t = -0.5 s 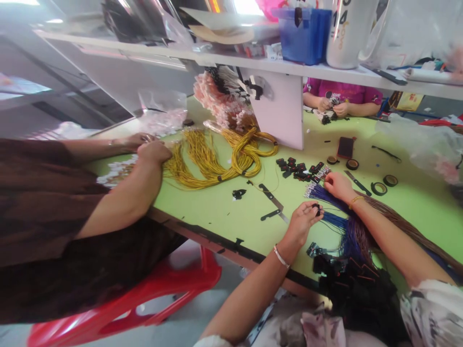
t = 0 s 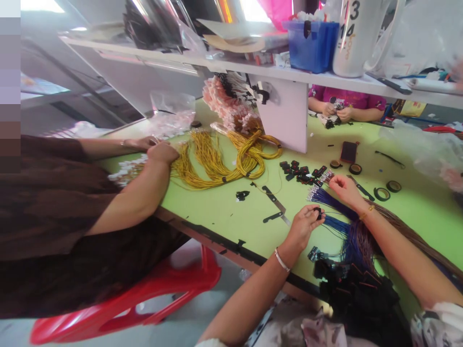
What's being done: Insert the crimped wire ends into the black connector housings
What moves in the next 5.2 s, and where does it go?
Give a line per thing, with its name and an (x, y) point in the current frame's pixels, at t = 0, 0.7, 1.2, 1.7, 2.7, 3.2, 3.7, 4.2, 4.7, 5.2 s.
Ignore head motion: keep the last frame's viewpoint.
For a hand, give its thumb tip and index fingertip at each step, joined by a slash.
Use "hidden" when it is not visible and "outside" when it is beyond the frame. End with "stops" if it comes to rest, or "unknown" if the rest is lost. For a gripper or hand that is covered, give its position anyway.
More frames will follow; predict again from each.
black connector housing: (318, 214) (320, 214) (321, 213) (322, 215) (327, 218) hidden hidden hidden hidden hidden
black connector housing: hidden hidden hidden hidden hidden hidden hidden (296, 191) (319, 211) (319, 213)
left hand: (320, 211)/(318, 208) (320, 213)/(320, 208) (325, 215)/(322, 209) (325, 214)/(321, 210) (329, 218)/(325, 212) (379, 287)/(389, 280) (304, 192)/(311, 179) (296, 194)/(297, 192) (318, 213)/(319, 203) (320, 211)/(321, 201)
right hand: (331, 184)/(332, 188) (328, 214)/(330, 218) (327, 214)/(331, 219) (326, 215)/(328, 220) (332, 218)/(333, 223) (329, 218)/(331, 218) (329, 219)/(329, 221) (330, 215)/(331, 219) stops

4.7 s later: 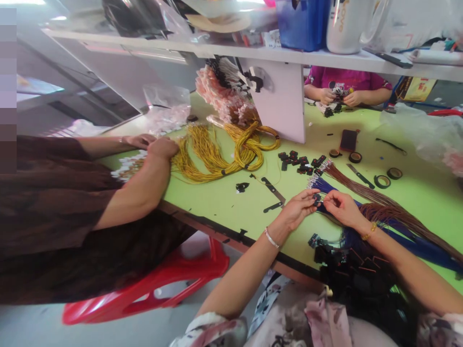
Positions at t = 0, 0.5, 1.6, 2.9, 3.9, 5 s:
right hand: (325, 204)/(326, 206) (326, 204)/(327, 206) (326, 206)/(329, 211) (334, 182)/(335, 184) (326, 188)/(327, 190) (326, 207)/(328, 210)

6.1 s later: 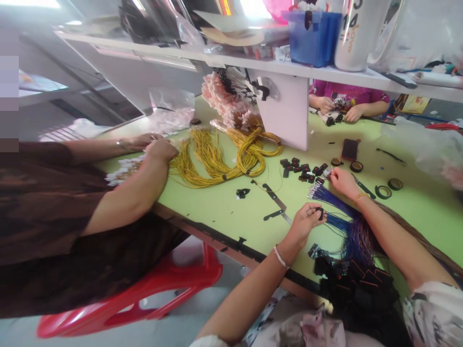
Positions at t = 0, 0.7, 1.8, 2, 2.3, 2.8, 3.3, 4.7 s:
left hand: (324, 211)/(320, 208) (324, 211)/(321, 208) (324, 210)/(321, 206) (323, 209)/(321, 206) (325, 210)/(322, 207) (326, 211)/(322, 209) (378, 294)/(386, 277) (315, 200)/(315, 195)
right hand: (333, 176)/(332, 179) (350, 164)/(354, 168) (329, 210)/(331, 212) (330, 211)/(331, 213) (328, 212)/(328, 213) (327, 214)/(328, 217) (344, 190)/(342, 192) (327, 209)/(328, 212)

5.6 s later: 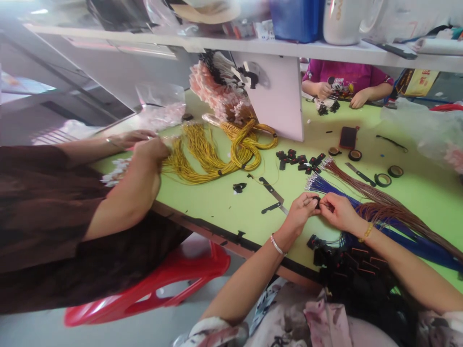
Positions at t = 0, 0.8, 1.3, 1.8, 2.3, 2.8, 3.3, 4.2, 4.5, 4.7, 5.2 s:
right hand: (322, 206)/(326, 211) (328, 174)/(329, 176) (325, 197)/(326, 203) (327, 204)/(328, 211) (325, 206)/(328, 212) (323, 207)/(327, 213) (329, 171)/(330, 174) (325, 200)/(329, 204) (327, 201)/(329, 205) (325, 201)/(327, 206) (323, 205)/(325, 210)

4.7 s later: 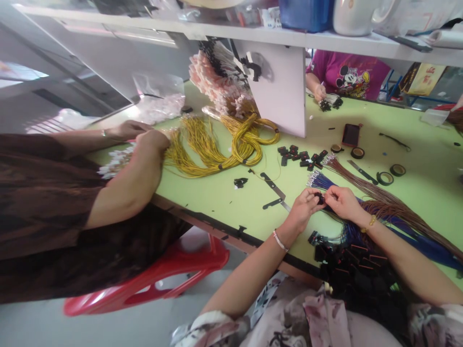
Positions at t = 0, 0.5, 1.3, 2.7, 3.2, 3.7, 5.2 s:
left hand: (322, 198)/(320, 195) (324, 200)/(321, 198) (325, 187)/(334, 183) (322, 196)/(321, 187) (323, 198)/(320, 190) (325, 199)/(322, 190) (324, 194)/(323, 190)

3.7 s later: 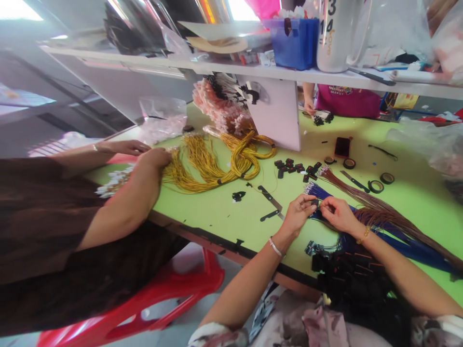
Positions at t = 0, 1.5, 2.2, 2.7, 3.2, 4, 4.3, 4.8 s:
right hand: (323, 209)/(323, 213) (327, 206)/(328, 209) (323, 208)/(324, 211) (327, 182)/(326, 186) (325, 179)/(325, 181) (327, 205)/(327, 207) stops

